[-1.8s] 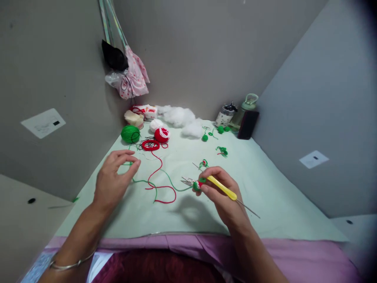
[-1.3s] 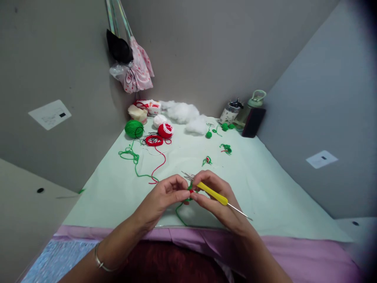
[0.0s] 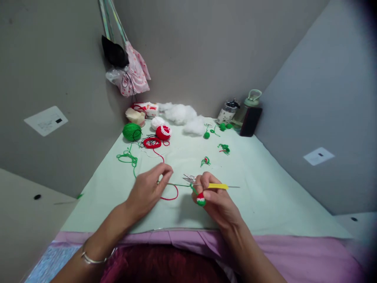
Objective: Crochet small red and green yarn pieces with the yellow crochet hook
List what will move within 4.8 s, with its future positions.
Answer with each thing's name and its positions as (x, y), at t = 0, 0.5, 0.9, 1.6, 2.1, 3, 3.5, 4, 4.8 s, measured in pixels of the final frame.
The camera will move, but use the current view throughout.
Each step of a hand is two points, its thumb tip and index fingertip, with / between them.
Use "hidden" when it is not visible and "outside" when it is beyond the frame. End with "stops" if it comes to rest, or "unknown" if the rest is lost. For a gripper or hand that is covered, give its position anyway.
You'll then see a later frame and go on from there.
yellow crochet hook: (217, 186) (213, 189) (209, 195) (207, 199) (209, 201) (213, 197) (219, 206) (213, 207) (235, 192)
small red and green crochet piece: (200, 198) (190, 189) (187, 189) (186, 192) (187, 190) (188, 192) (188, 197) (184, 192) (184, 192)
green yarn strand: (174, 185) (169, 198) (172, 197) (149, 180) (148, 179) (179, 187) (159, 170) (178, 178) (175, 177)
left hand: (172, 174)/(171, 178) (187, 193)/(188, 193) (183, 191)/(189, 190) (181, 190)/(185, 193) (186, 192)/(185, 188) (184, 183)/(175, 188) (122, 150)/(151, 165) (191, 192)/(191, 175) (186, 187)/(184, 173)
right hand: (203, 193)/(208, 188) (190, 188)/(194, 184) (189, 188)/(191, 187) (185, 192)/(188, 191) (188, 192)/(185, 191) (189, 194)/(193, 192) (193, 198)/(196, 200) (190, 196)/(188, 195) (215, 182)/(206, 183)

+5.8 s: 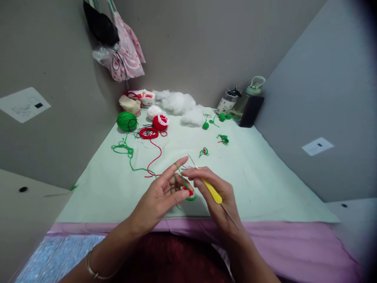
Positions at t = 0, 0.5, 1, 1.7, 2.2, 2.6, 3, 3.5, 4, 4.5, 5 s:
yellow crochet hook: (212, 190) (211, 187) (216, 186) (225, 193) (226, 193) (227, 194) (228, 194) (216, 195) (220, 209) (217, 215) (220, 225)
small red and green crochet piece: (190, 194) (191, 199) (187, 192) (183, 190) (183, 191) (183, 192) (183, 198) (191, 207) (191, 203) (191, 192) (189, 188)
green yarn strand: (180, 172) (184, 178) (180, 175) (179, 174) (179, 174) (179, 174) (181, 177) (183, 179) (179, 175) (179, 173) (180, 172)
left hand: (190, 189)/(186, 157) (194, 196)/(193, 167) (190, 185)/(189, 168) (186, 181)/(188, 167) (187, 182)/(189, 168) (188, 182)/(190, 168) (189, 188)/(193, 173) (197, 206)/(194, 163) (194, 202)/(185, 157) (194, 188)/(182, 160) (195, 187)/(185, 160)
right hand: (194, 179)/(185, 177) (189, 189)/(192, 187) (200, 175)/(195, 175) (225, 183)/(199, 190) (224, 182)/(200, 191) (223, 182)/(199, 193) (221, 182)/(200, 199) (220, 181)/(198, 196) (207, 204)/(197, 202) (197, 197)/(195, 193) (200, 193)/(193, 187)

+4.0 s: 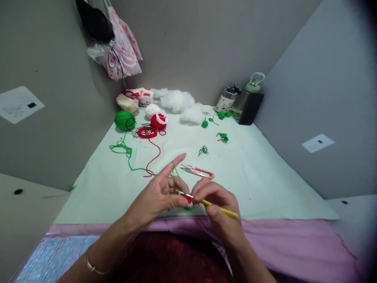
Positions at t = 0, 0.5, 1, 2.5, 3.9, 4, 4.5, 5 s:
yellow crochet hook: (219, 208) (216, 214) (219, 225) (229, 245) (212, 246) (212, 245) (210, 237) (222, 234)
small red and green crochet piece: (190, 203) (190, 191) (187, 188) (187, 184) (185, 182) (185, 182) (181, 181) (184, 185)
green yarn strand: (178, 175) (177, 172) (178, 171) (165, 185) (165, 172) (166, 171) (168, 179) (175, 174)
left hand: (193, 201)/(184, 155) (192, 187)/(180, 159) (194, 187)/(183, 159) (176, 188)/(175, 165) (183, 183)/(173, 159) (184, 182)/(176, 159) (177, 185)/(182, 167) (188, 184)/(183, 163)
right hand: (206, 204)/(196, 202) (195, 197)/(194, 193) (199, 192)/(192, 187) (201, 208)/(189, 204) (194, 211)/(181, 201) unknown

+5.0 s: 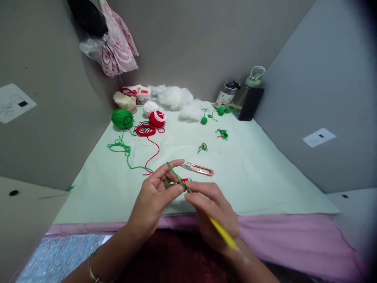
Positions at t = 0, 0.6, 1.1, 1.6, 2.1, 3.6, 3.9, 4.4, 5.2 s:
yellow crochet hook: (221, 231) (229, 226) (235, 232) (237, 205) (241, 212) (229, 194) (231, 194) (237, 199) (229, 195)
small red and green crochet piece: (183, 182) (183, 189) (182, 189) (181, 189) (186, 187) (185, 188) (187, 189) (188, 187) (190, 190)
left hand: (187, 182)/(181, 161) (191, 192)/(188, 161) (183, 192)/(187, 161) (183, 190)/(191, 167) (189, 187)/(189, 165) (188, 191)/(188, 167) (192, 191)/(188, 165) (193, 189)/(189, 164) (195, 193)/(191, 166)
right hand: (197, 197)/(185, 193) (200, 204)/(185, 197) (204, 205)/(188, 202) (208, 199)/(200, 200) (209, 201)/(200, 204) (210, 189)/(205, 190) (213, 190)/(208, 191) (214, 194)/(209, 194) (212, 191)/(207, 194)

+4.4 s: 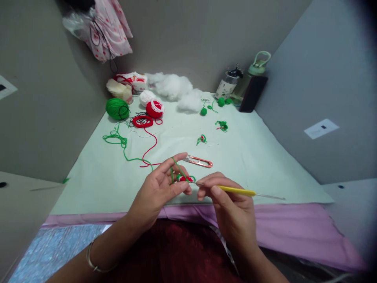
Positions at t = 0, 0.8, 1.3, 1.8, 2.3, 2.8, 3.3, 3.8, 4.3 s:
yellow crochet hook: (236, 190) (227, 186) (236, 208) (238, 190) (244, 198) (242, 192) (230, 178) (231, 181) (236, 188)
small red and green crochet piece: (186, 178) (188, 181) (194, 186) (190, 182) stops
green yarn strand: (176, 165) (178, 166) (185, 172) (181, 170) stops
left hand: (190, 180)/(187, 155) (192, 184)/(189, 157) (198, 185)/(196, 167) (193, 183)/(190, 175) (190, 181)/(190, 171) (194, 183)/(190, 172) stops
right hand: (212, 185)/(207, 185) (210, 182)/(205, 185) (202, 188)/(196, 185) (211, 184)/(204, 185) (213, 190)/(206, 191) (214, 187)/(208, 186) (211, 177)/(207, 180) (212, 180)/(208, 181) (211, 185)/(206, 185)

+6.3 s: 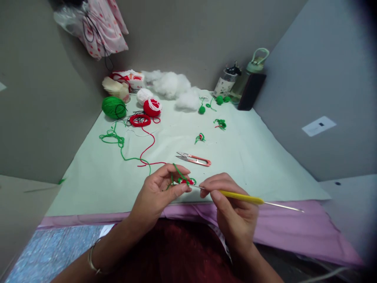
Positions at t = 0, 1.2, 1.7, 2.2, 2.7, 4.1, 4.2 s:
yellow crochet hook: (241, 197) (244, 219) (241, 219) (244, 218) (244, 218) (244, 202) (244, 202)
left hand: (191, 184)/(187, 176) (190, 184)/(188, 172) (189, 183)/(187, 168) (193, 182)/(183, 153) (193, 183)/(180, 150) stops
right hand: (212, 189)/(207, 189) (211, 197)/(202, 193) (208, 200)/(199, 195) (210, 198)/(201, 194) (209, 198)/(200, 193) (212, 191)/(205, 190) (212, 191)/(205, 190)

